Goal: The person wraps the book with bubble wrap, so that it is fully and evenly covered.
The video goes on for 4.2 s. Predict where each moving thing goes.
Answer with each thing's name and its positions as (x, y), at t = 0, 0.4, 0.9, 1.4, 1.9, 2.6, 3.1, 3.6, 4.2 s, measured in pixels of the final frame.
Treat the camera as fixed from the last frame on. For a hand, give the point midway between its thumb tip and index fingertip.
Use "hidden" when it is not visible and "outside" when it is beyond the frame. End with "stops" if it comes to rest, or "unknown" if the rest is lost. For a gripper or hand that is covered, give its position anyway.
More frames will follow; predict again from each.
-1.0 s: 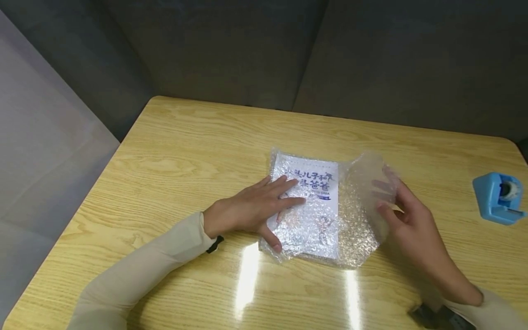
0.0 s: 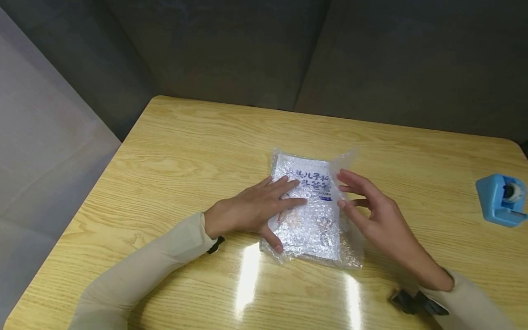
right hand: (344, 186) (333, 190) (322, 194) (316, 194) (315, 198) (312, 203) stops

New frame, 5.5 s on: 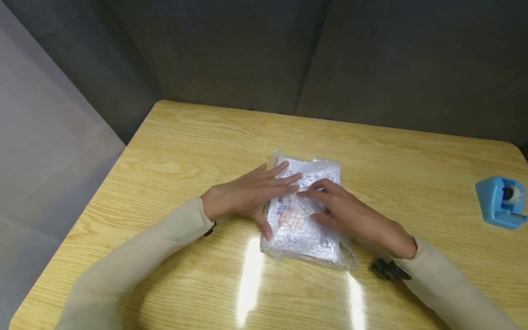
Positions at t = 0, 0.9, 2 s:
right hand: (312, 204) (322, 200) (398, 196)

